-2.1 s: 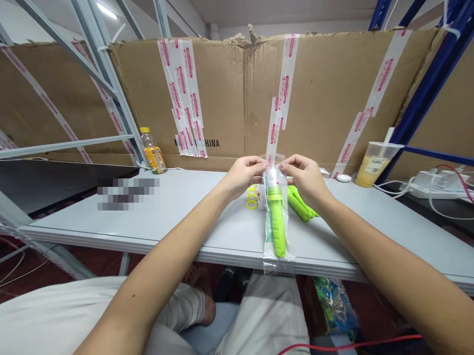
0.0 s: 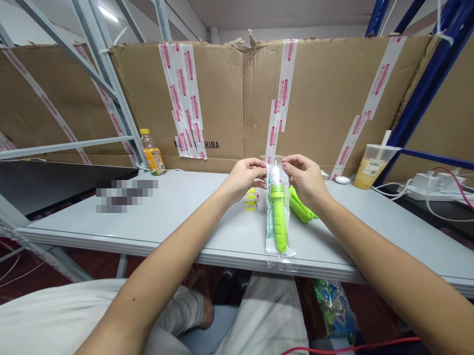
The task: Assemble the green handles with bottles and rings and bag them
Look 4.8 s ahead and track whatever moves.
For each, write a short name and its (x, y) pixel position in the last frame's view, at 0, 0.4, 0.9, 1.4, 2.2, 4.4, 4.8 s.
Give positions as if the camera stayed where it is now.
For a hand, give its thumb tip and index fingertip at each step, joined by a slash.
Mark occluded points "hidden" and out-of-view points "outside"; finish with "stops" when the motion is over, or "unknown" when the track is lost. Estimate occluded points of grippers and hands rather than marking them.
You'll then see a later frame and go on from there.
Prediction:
bagged green handle assembly: (278, 212) (273, 214) (273, 212) (275, 212) (281, 210) (223, 173) (226, 174)
left hand: (273, 170)/(268, 170) (271, 165)/(268, 166) (270, 164)/(270, 161) (268, 167)/(270, 167) (276, 166)/(266, 175) (209, 169)/(201, 165) (216, 175)/(223, 167)

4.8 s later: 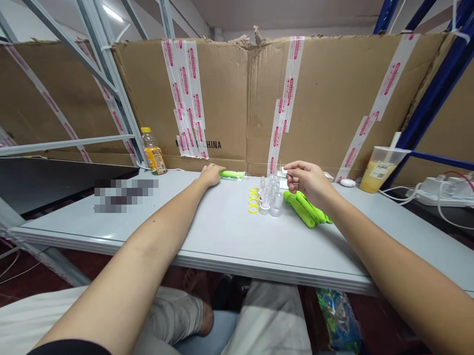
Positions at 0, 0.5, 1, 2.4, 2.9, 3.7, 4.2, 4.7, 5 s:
green plastic handle: (323, 212) (323, 212) (323, 212) (344, 178) (294, 197) (297, 194) (298, 188) (304, 185) (296, 192)
yellow ring: (253, 210) (253, 210) (253, 210) (254, 170) (271, 169) (274, 176) (276, 168) (281, 162) (280, 174)
left hand: (218, 175)/(225, 168) (219, 172)/(223, 168) (224, 171)/(225, 167) (254, 175)/(251, 176) (272, 168)/(267, 170) (279, 175)/(271, 177) (280, 170)/(269, 177) (285, 170)/(276, 177) (286, 173)/(281, 177)
right hand: (285, 173)/(287, 169) (287, 174)/(288, 169) (313, 168)/(309, 168) (321, 168)/(323, 161) (278, 193)/(270, 171) (281, 190)/(271, 176) (277, 180)/(272, 173) (281, 168)/(286, 159) (276, 183)/(282, 168)

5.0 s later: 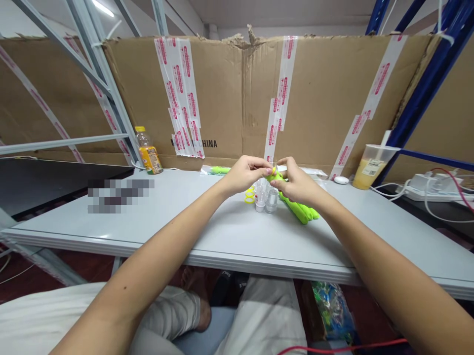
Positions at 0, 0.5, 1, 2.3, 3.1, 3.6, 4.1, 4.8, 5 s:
green plastic handle: (285, 188) (283, 185) (285, 180) (286, 181) (302, 174) (295, 184) (290, 189) (300, 179) (300, 179)
yellow ring: (273, 173) (269, 169) (275, 163) (273, 164) (291, 154) (280, 168) (276, 174) (292, 158) (291, 158)
small white bottle insert: (260, 201) (260, 201) (260, 201) (260, 201) (260, 202) (260, 176) (265, 167) (288, 146) (289, 146)
left hand: (279, 172)/(275, 176) (269, 161)/(257, 178) (276, 170)/(271, 171) (277, 174)/(281, 158) (261, 195)/(262, 191) (253, 169)/(251, 169) (264, 163)/(260, 163) (274, 201)/(277, 192) (275, 200)/(274, 194)
right hand: (270, 182)/(276, 167) (273, 180)/(275, 162) (272, 172)/(283, 162) (279, 171)/(283, 166) (293, 154)/(297, 159) (282, 170)/(283, 172) (276, 178)/(278, 178) (294, 163)/(295, 163) (294, 156)/(291, 162)

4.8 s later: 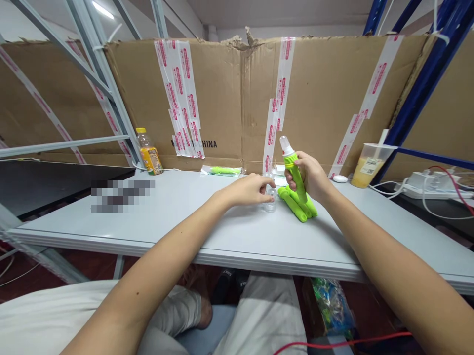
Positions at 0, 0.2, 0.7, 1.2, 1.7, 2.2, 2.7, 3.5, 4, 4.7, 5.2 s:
green plastic handle: (297, 178) (297, 178) (295, 186) (291, 184) (291, 186) (290, 187) (291, 186) (288, 186) (288, 186) (288, 188) (285, 183)
yellow ring: (290, 158) (290, 158) (283, 170) hidden hidden hidden hidden hidden hidden hidden hidden
small white bottle insert: (286, 146) (286, 146) (277, 160) (268, 170) (267, 170) (263, 175) (263, 174) hidden hidden hidden hidden
clear plastic bottle: (270, 200) (269, 201) (252, 154) (261, 164) (265, 169) (261, 175) (262, 174) (261, 178) (259, 181) (263, 182) (260, 179)
left hand: (272, 200)/(276, 191) (273, 199)/(273, 193) (246, 144)/(239, 148) (261, 158)/(253, 157) (267, 172)/(263, 163) (268, 182)/(267, 174) (268, 181)/(267, 173) (271, 177)/(264, 180) (272, 186)/(268, 178) (259, 181)/(266, 181) (271, 185)/(264, 187)
right hand: (292, 162)/(293, 162) (291, 156)/(289, 162) (283, 163)/(282, 168) (272, 175)/(275, 174) (271, 177)/(272, 176) (267, 187)/(270, 182) (269, 182)/(271, 182) (268, 187)/(270, 180) (269, 193)/(268, 177) (276, 179)/(294, 192) (271, 186)/(272, 179)

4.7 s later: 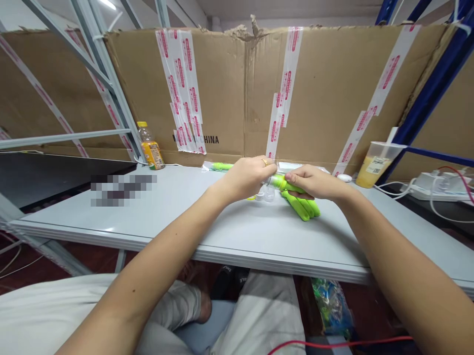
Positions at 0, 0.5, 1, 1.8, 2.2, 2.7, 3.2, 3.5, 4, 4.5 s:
green plastic handle: (291, 186) (288, 181) (291, 179) (287, 180) (289, 178) (288, 159) (279, 157) stops
clear plastic bottle: (266, 179) (263, 176) hidden hidden hidden (255, 162) (249, 160) stops
left hand: (261, 178)/(269, 178) (274, 183)/(266, 185) (274, 184)/(274, 176) (275, 185)/(273, 177) (270, 183)/(270, 177) (261, 168)/(264, 156) (253, 166)/(256, 156) stops
right hand: (280, 176)/(297, 191) (274, 184)/(275, 177) (280, 175)/(295, 189) (279, 180)/(287, 187) (280, 179)/(290, 188) (317, 154)/(310, 156) (310, 189)/(306, 178) (310, 188)/(307, 179) (311, 190)/(309, 183) (308, 184)/(308, 176)

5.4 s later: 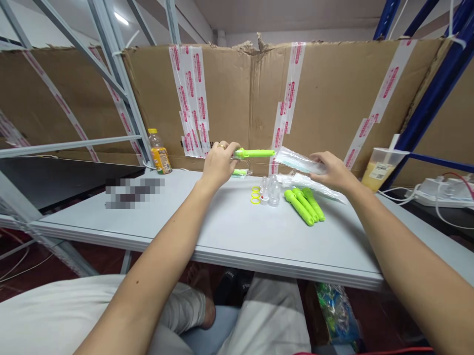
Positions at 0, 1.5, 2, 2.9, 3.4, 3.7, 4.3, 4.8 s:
green plastic handle: (256, 153) (280, 170) (283, 171) (285, 172) stops
clear plastic bag: (300, 162) (284, 173) stops
left hand: (236, 159)/(240, 150) (250, 165)/(260, 161) (257, 166)/(265, 159) (261, 170)/(267, 163) (260, 170)/(266, 162) (262, 171)/(266, 163) stops
right hand: (310, 174)/(308, 159) (291, 186)/(285, 165) (292, 183)/(286, 169) stops

